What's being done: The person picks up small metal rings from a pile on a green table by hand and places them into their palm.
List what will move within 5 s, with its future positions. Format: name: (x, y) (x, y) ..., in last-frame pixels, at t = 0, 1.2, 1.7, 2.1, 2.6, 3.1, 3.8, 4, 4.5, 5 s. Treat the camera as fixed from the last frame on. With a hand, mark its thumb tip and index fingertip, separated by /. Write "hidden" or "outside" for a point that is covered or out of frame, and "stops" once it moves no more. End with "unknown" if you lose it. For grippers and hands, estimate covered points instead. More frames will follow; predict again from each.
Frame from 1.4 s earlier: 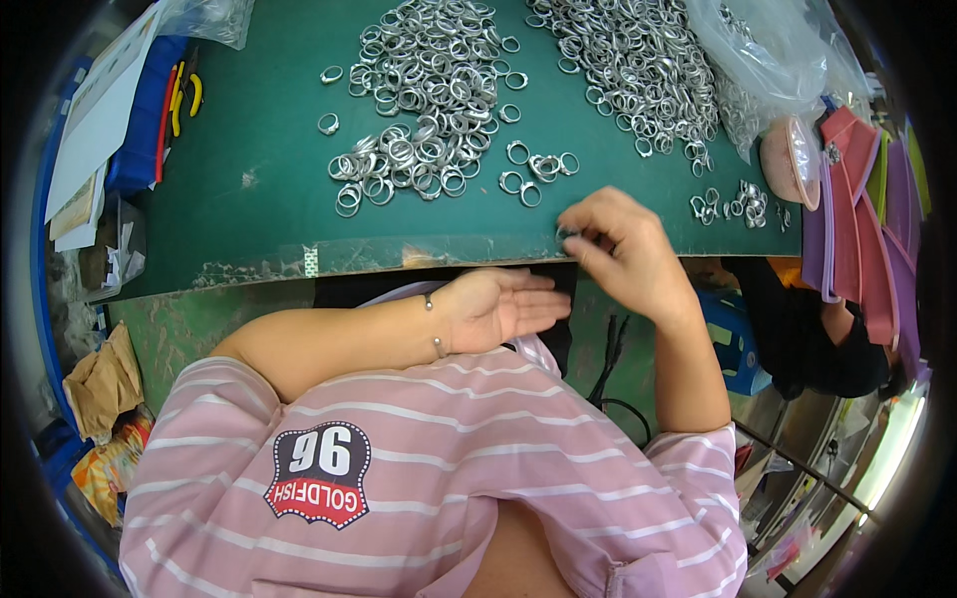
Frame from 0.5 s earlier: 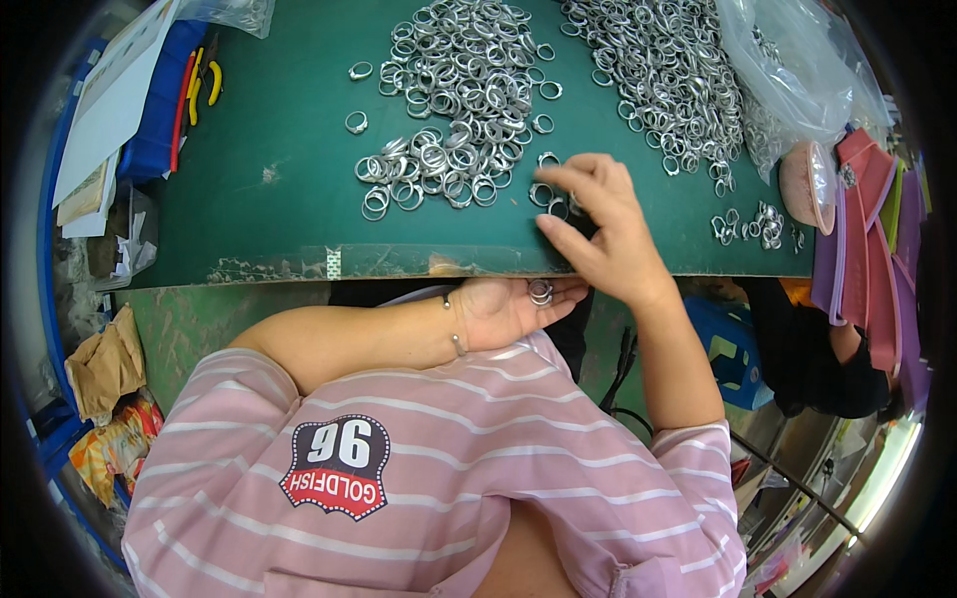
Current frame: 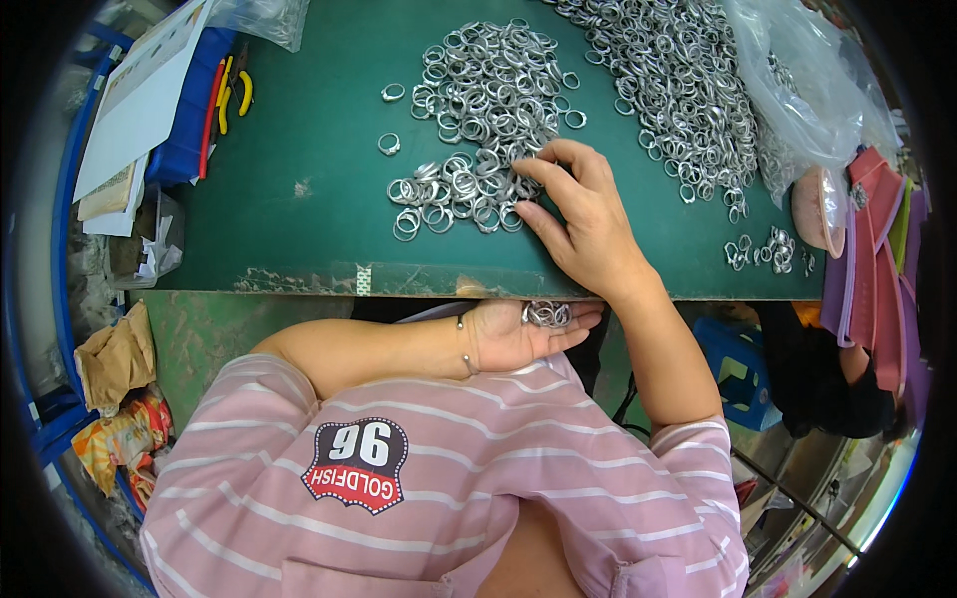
handful of silver metal rings: (546, 314) (546, 311) (546, 311) (549, 312) (548, 311) (550, 308) (523, 310) stops
left hand: (554, 273)/(588, 288) (560, 271)/(592, 284) (559, 270)/(590, 283) (559, 270)/(590, 284) (559, 269)/(590, 285) (559, 268)/(592, 282) (530, 274)/(559, 288) (519, 269)/(551, 283) stops
right hand: (531, 206)/(527, 171) (585, 220)/(576, 204) (582, 238)/(574, 211) (567, 222)/(581, 197) (549, 199)/(586, 135) (564, 206)/(561, 188) (524, 217)/(531, 203) (517, 236)/(529, 209) (522, 248)/(535, 234) (520, 249)/(528, 221)

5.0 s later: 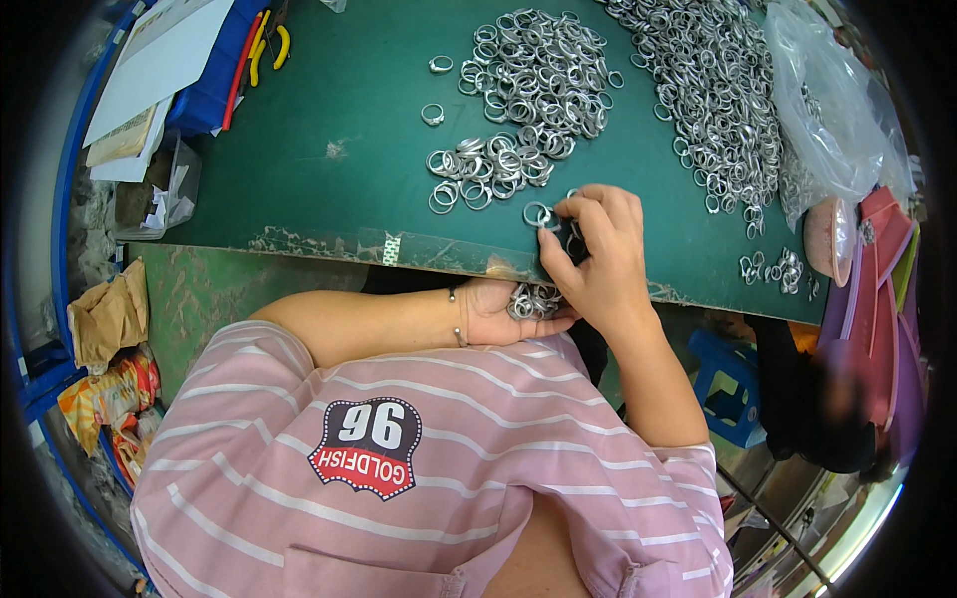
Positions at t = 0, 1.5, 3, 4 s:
handful of silver metal rings: (535, 300) (485, 322) hidden hidden
handful of silver metal rings: hidden hidden (587, 193) (559, 265)
left hand: (542, 256)/(574, 271) (515, 277)/(536, 305) (601, 165)/(619, 183) (572, 229)/(590, 247)
right hand: (550, 238)/(563, 212) (562, 208)/(566, 180) (656, 207)/(662, 187) (602, 192)/(599, 175)

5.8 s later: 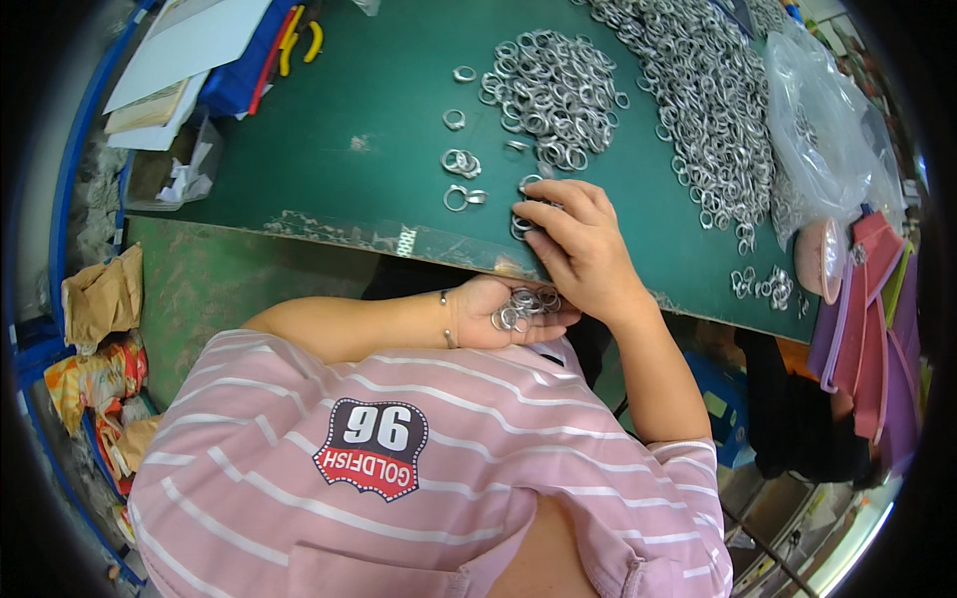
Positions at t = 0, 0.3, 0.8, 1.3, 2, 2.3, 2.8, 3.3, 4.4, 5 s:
left hand: (538, 262)/(570, 287) (542, 270)/(573, 293) (541, 265)/(573, 288) (541, 263)/(577, 291) (540, 263)/(570, 285) (540, 262)/(570, 284) (542, 262)/(573, 288) (541, 275)/(567, 283) (562, 71)/(546, 48) (557, 200)/(568, 172)
right hand: (537, 231)/(527, 204) (608, 240)/(615, 218) (557, 290)/(566, 278) (573, 250)/(582, 238) (556, 249)/(564, 222) (558, 247)/(562, 218) (544, 231)/(548, 206) (500, 327)/(497, 306) (549, 177)/(535, 142) (641, 241)/(646, 221)

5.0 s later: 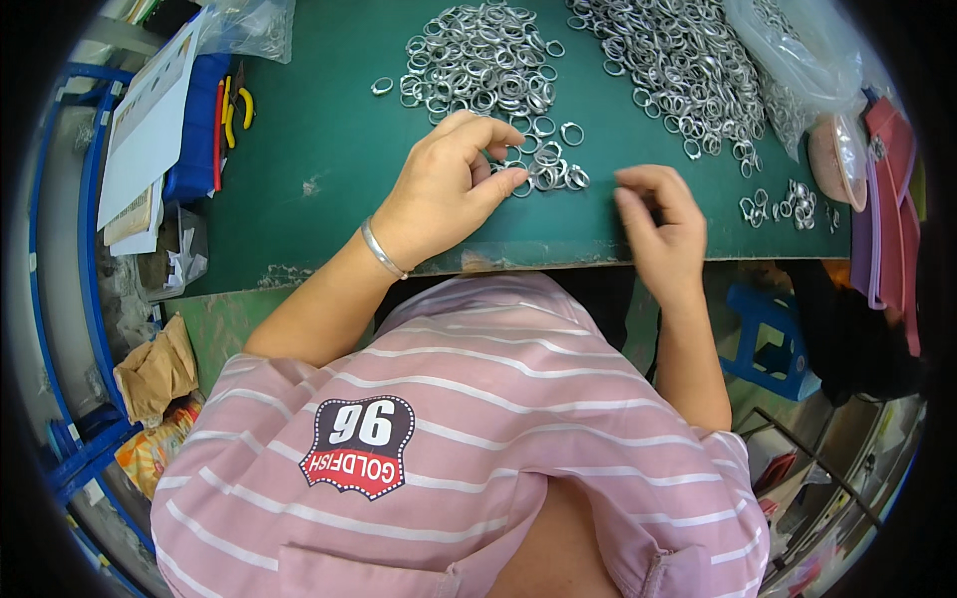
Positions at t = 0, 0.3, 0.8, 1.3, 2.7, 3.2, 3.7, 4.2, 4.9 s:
handful of silver metal rings: hidden hidden hidden (540, 174) (447, 125) (479, 135) (511, 146) (487, 143) (549, 285)
left hand: (514, 179)/(516, 146) (512, 177)/(512, 154) (515, 181)/(517, 164) (535, 123)/(567, 150) (454, 97)/(471, 91) (481, 115)/(494, 110) (545, 154)/(553, 147) (529, 152)/(541, 145) (559, 261)/(579, 270)
right hand: (623, 194)/(621, 171) (577, 193)/(583, 167) (599, 148)/(592, 130) (574, 159)/(569, 131) (564, 156)/(539, 147) (587, 182)/(585, 164) (588, 164)/(584, 153) (598, 160)/(591, 134) (557, 183)/(550, 153)

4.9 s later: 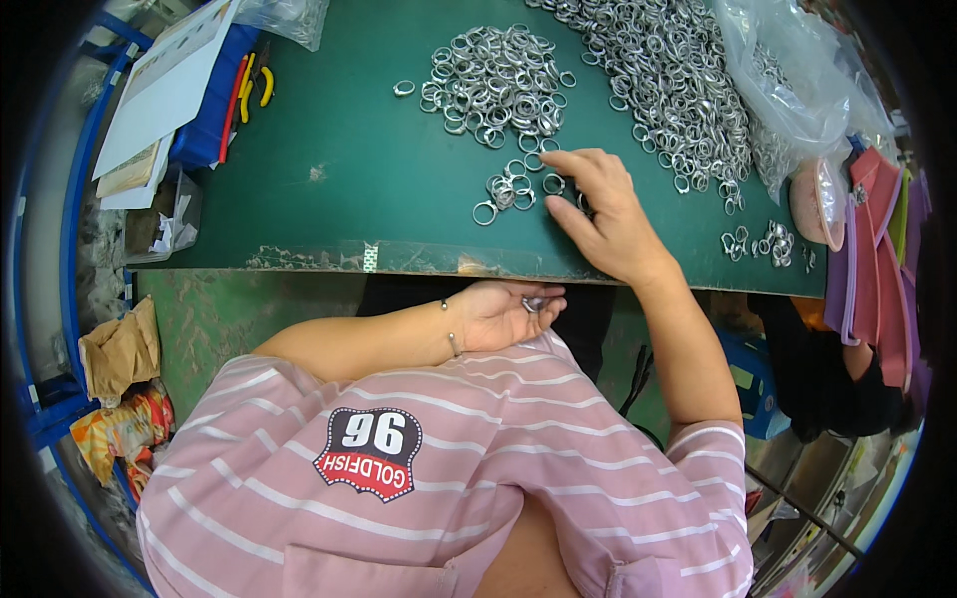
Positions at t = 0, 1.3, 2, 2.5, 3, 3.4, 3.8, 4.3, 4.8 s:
handful of silver metal rings: (534, 303) (532, 302) (495, 312) (523, 307) (525, 307) (523, 307) (525, 306) (499, 320) (517, 315)
left hand: (545, 281)/(564, 292) (538, 259)/(566, 272) (510, 267)/(540, 275) (523, 268)/(557, 284) (526, 268)/(562, 284) (526, 265)/(562, 279) (527, 266)/(561, 280) (509, 271)/(546, 278) (528, 284)/(558, 298)
right hand: (555, 204)/(553, 175) (523, 209)/(526, 196) (479, 273)/(469, 260) (560, 185)/(546, 160) (556, 220)/(553, 198) (530, 225)/(546, 200) (539, 220)/(530, 188) (494, 289)/(475, 267) (602, 199)/(587, 180)

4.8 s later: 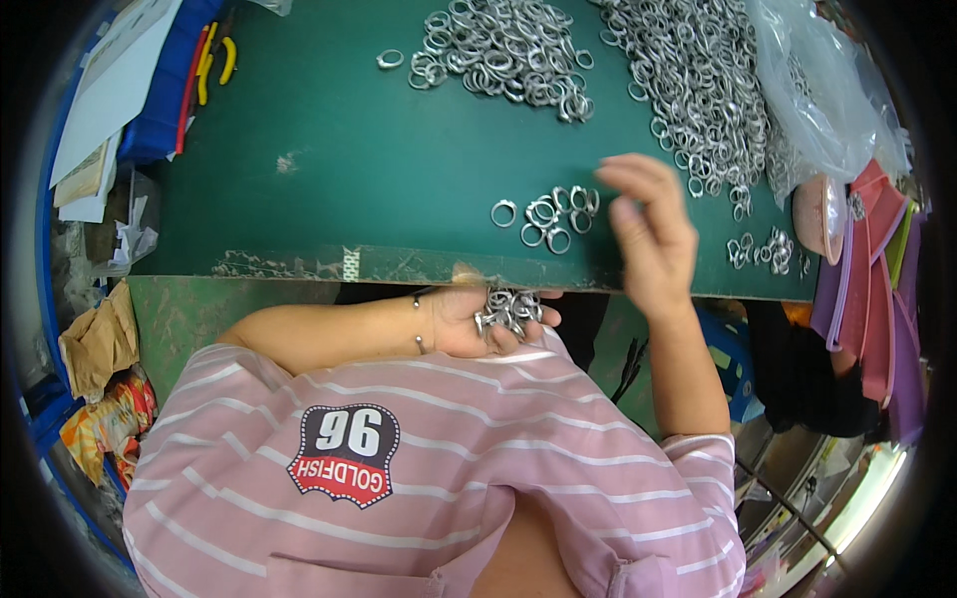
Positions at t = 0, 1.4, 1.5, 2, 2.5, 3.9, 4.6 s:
handful of silver metal rings: (508, 311) (511, 309) (557, 281) (835, 85) hidden hidden hidden
handful of silver metal rings: hidden hidden hidden hidden hidden (551, 175) (510, 301)
left hand: (521, 277)/(553, 294) (529, 255)/(561, 267) (525, 270)/(553, 278) unknown
right hand: (616, 201)/(602, 179) (526, 279)/(528, 252) (506, 322)/(507, 300) (845, 69)/(848, 64) (563, 134)/(553, 96) (546, 186)/(550, 158) (505, 213)/(496, 183)

